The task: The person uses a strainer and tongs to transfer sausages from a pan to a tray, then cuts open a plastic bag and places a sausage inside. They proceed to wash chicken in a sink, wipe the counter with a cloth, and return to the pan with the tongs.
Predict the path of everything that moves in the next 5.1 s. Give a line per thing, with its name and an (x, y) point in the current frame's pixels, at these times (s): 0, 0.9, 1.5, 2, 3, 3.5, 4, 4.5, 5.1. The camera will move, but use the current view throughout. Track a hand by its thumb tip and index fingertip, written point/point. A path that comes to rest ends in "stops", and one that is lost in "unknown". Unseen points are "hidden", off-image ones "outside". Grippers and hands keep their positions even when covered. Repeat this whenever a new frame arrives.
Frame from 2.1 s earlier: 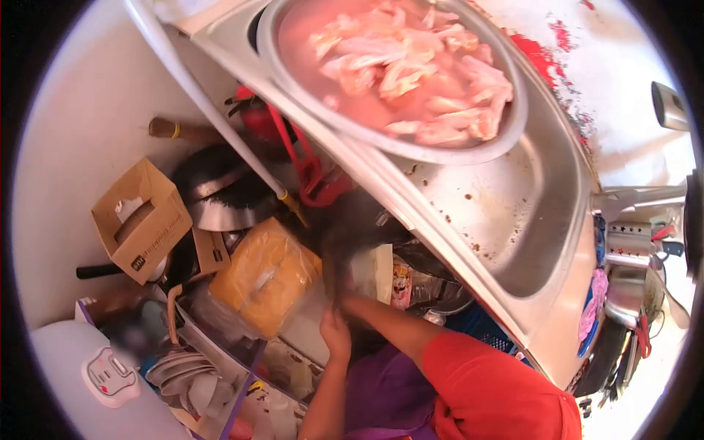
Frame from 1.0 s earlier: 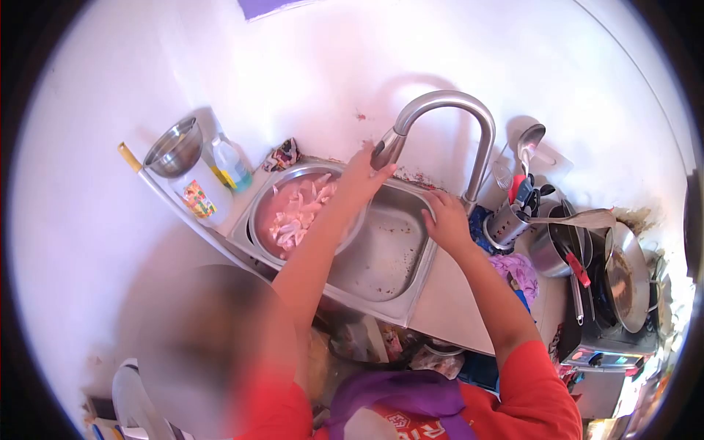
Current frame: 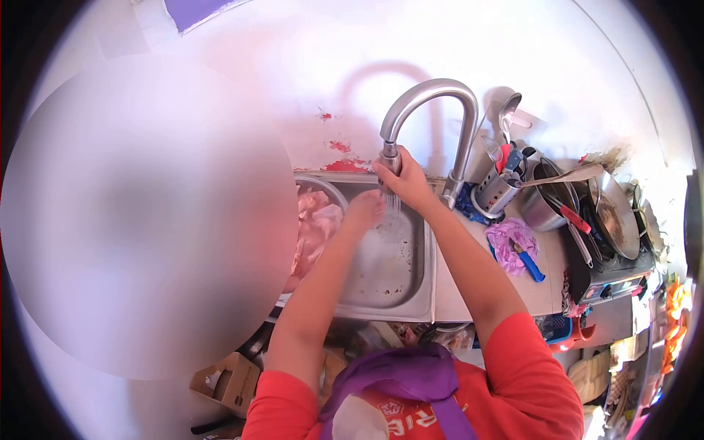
left hand: (375, 197)/(379, 193) (406, 193)/(395, 176) (411, 192)/(402, 175) (407, 192)/(396, 170) (369, 175)/(387, 181) (373, 167)/(389, 174) (379, 185)/(391, 190) (396, 229)/(392, 224) (463, 255)/(473, 242)
right hand: (376, 166)/(384, 157) (396, 202)/(392, 208) (382, 207)/(380, 211) (393, 192)/(392, 196) (413, 170)/(394, 168) (403, 176)/(389, 168) (401, 217)/(398, 213) (441, 198)/(436, 198) (529, 275)/(534, 263)

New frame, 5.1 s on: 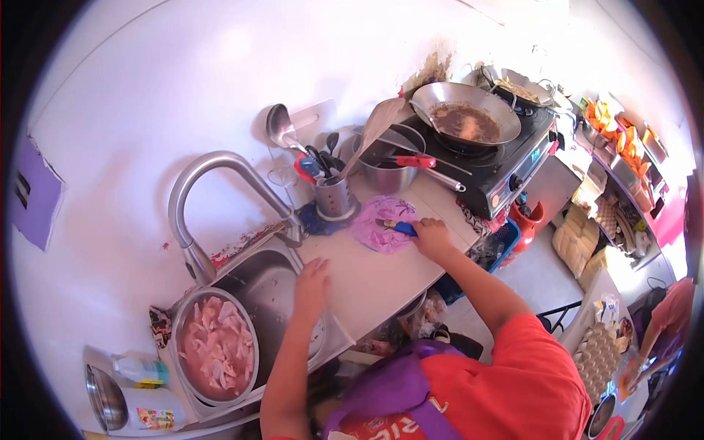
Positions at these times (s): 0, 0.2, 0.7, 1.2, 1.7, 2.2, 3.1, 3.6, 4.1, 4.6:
blue-handled knife: (403, 228) (414, 242) (390, 252) (373, 259) (340, 276) stops
pink, red and blue cloth: (384, 222) (390, 223) (319, 239) (445, 200) (415, 220) (402, 235) (395, 306) (407, 239) stops
left hand: (328, 279)/(328, 262) (380, 239)/(379, 220) (330, 246)/(318, 238) (430, 271)/(421, 253) (413, 298)/(420, 295) (414, 301)/(423, 296) (393, 321)/(399, 315) (341, 379)/(351, 374) (367, 358)/(356, 361) (419, 331)/(409, 326)
right hand: (415, 238)/(413, 223) (419, 252)/(419, 239) (406, 261)/(401, 242) (449, 216)/(455, 191) (432, 223)/(419, 205) (413, 245)/(401, 231) (420, 314)/(393, 300) (435, 274)/(424, 261) (461, 330)/(455, 341) (455, 209)/(443, 187)

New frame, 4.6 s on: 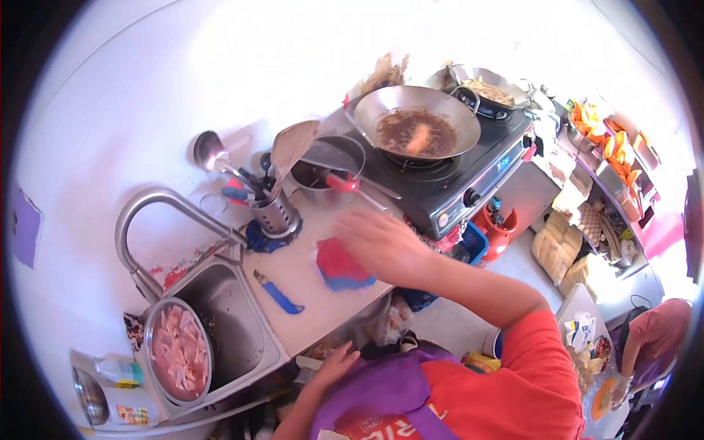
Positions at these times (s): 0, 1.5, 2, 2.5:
red-handled metal tongs: (339, 181) (451, 140) (501, 141) (475, 125)
left hand: (355, 352)/(350, 345) (366, 230)/(382, 222) (375, 244)/(387, 238) (381, 263)/(389, 256)
right hand: (357, 248)/(341, 226) (447, 128)/(467, 126) (498, 144)/(498, 138) (502, 130)/(481, 115)

